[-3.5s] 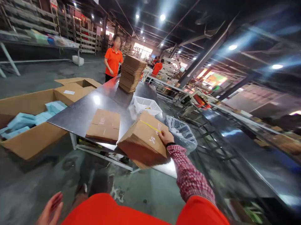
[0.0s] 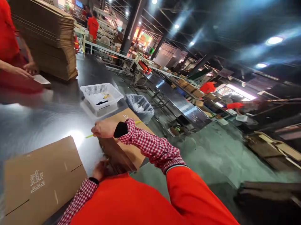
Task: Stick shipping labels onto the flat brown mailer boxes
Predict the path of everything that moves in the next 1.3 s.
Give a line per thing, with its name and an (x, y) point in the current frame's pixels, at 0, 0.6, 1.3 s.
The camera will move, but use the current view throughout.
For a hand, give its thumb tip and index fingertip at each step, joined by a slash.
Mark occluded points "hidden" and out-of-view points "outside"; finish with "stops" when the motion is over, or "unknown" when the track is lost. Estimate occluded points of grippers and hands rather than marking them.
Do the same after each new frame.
bundle of flat brown boxes with white Sbeauty logo: (123, 142) (120, 134) (120, 134)
yellow plastic strap: (111, 131) (174, 104) (167, 113)
left hand: (108, 159)/(107, 165) (153, 125)/(151, 122) (170, 109)/(166, 112)
right hand: (96, 133)/(100, 133) (204, 94)/(200, 98) (161, 123)/(157, 116)

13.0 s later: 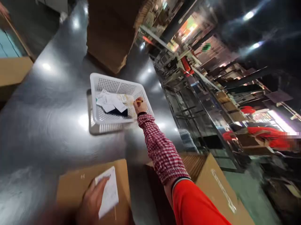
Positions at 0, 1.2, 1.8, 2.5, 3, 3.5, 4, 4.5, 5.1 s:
bunch of white shipping labels: (107, 191) (106, 202) (106, 199) (104, 201) (104, 200) stops
yellow pen with black cap: (139, 101) outside outside outside outside outside outside outside outside
left hand: (104, 183)/(108, 175) (103, 198)/(110, 186) (102, 192)/(110, 185) stops
right hand: (134, 103)/(134, 102) outside outside (102, 218)/(100, 224) (101, 221)/outside (102, 220)/outside (102, 218)/outside (104, 217)/(101, 223) (104, 218)/(102, 224)

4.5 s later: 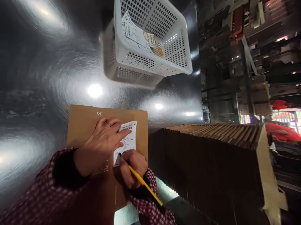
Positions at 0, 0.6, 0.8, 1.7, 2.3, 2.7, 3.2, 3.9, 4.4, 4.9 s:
bunch of white shipping labels: (125, 142) (125, 143) (126, 143) (125, 142) (118, 151) outside outside hidden outside hidden
yellow pen with black cap: (142, 181) (142, 184) (143, 183) (149, 179) (148, 122) (169, 40) (160, 47) stops
left hand: (121, 139)/(131, 133) (121, 138)/(130, 133) (121, 139)/(130, 133) (121, 139)/(130, 132) (116, 142)/(119, 132) outside/(70, 214) unknown
right hand: (124, 159)/(121, 163) (125, 161)/(122, 165) (124, 161)/(123, 166) (129, 159)/(128, 164) (166, 156)/(160, 150) outside/(231, 17) outside unknown

